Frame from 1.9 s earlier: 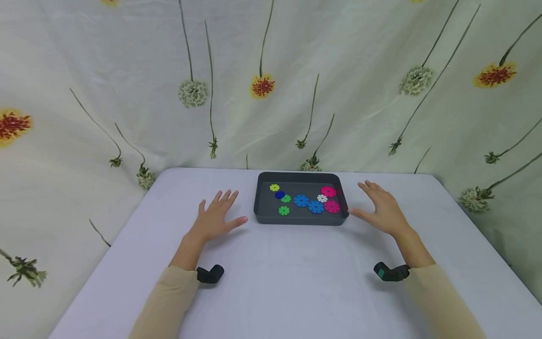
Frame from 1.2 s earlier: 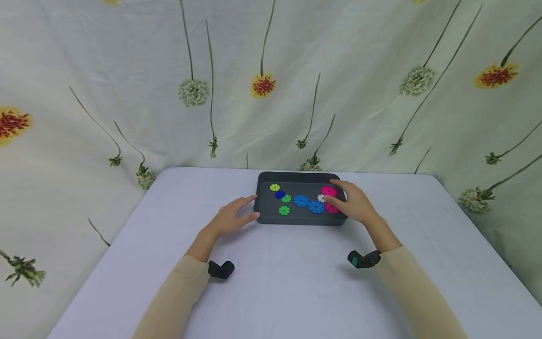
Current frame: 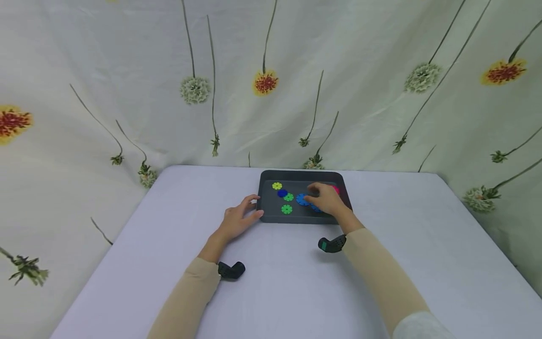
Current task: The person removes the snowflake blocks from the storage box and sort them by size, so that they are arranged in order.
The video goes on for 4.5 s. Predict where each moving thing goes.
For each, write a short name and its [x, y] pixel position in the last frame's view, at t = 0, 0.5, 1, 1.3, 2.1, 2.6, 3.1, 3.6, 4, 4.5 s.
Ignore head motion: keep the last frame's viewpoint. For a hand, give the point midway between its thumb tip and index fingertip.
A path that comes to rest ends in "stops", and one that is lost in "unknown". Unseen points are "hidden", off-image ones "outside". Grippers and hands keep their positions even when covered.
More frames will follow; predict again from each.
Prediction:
large blue snowflake block: [302, 200] [302, 200] [303, 198] [303, 199] [302, 199] [302, 198] [301, 196] [294, 200] [287, 206] [278, 213]
right hand: [295, 192] [293, 196] [294, 198] [295, 198] [295, 199] [295, 196] [293, 194] [288, 198] [281, 204] [272, 211]

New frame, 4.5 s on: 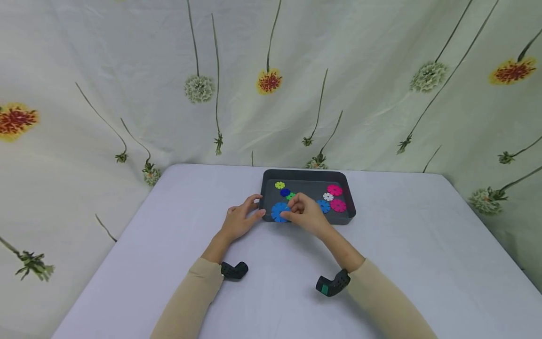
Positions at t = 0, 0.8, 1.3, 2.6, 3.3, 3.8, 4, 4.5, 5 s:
large blue snowflake block: [280, 213] [261, 237] [253, 244] [251, 249] stops
right hand: [275, 211] [254, 233] [246, 239] [243, 244] [250, 236] [272, 215] [284, 206] [307, 195] [312, 199]

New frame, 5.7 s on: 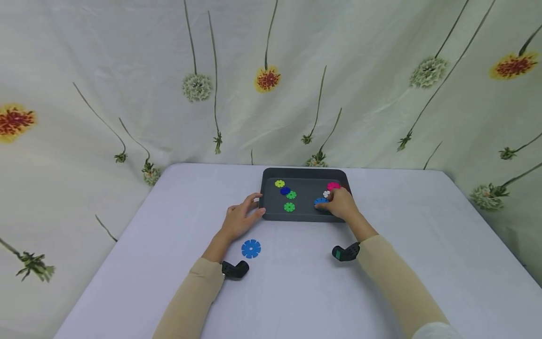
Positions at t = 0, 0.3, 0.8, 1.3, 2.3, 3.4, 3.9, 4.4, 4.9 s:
large blue snowflake block: [322, 202] [322, 202] [323, 198] [325, 194] [314, 201] [285, 232] [273, 243] [271, 248] [271, 248]
right hand: [312, 205] [311, 202] [312, 198] [315, 194] [305, 198] [275, 228] [263, 239] [260, 245] [261, 246]

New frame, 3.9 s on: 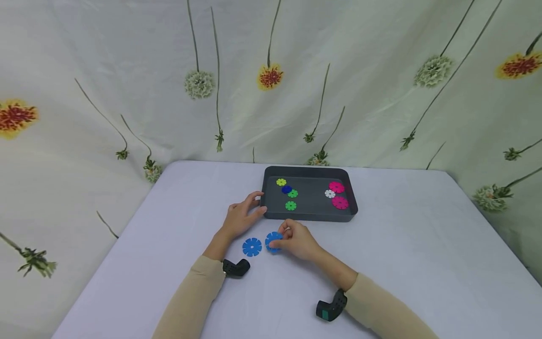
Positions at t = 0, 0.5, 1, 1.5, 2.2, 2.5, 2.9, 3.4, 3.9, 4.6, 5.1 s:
right hand: [264, 238] [261, 243] [262, 245] [263, 245] [273, 227] [284, 216] [298, 203] [319, 185] [328, 182] [321, 185] [320, 185]

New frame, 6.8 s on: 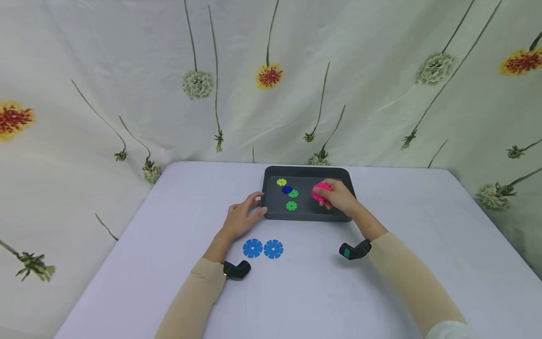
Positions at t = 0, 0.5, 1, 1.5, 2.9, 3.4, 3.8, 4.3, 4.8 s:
large pink snowflake block: [321, 193] [310, 203] [300, 226] [294, 241] [294, 249] stops
right hand: [304, 191] [293, 201] [282, 226] [277, 241] [280, 244] [284, 237] [295, 224] [312, 206] [323, 194]

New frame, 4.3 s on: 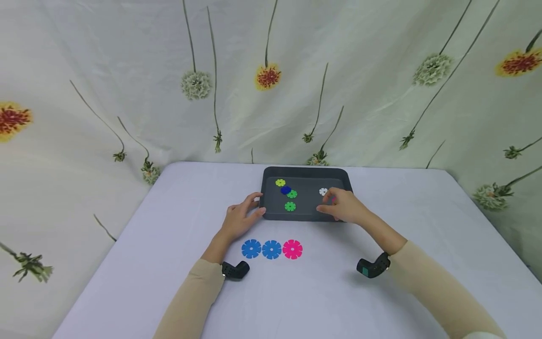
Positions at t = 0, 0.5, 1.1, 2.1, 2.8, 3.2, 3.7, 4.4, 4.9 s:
large pink snowflake block: [340, 203] [340, 203] [340, 203] [339, 200] [337, 199] [333, 199] [330, 207] [319, 235] [316, 245]
right hand: [310, 207] [322, 195] [327, 198] [328, 200] [324, 196] [320, 196] [316, 204] [305, 233] [301, 241]

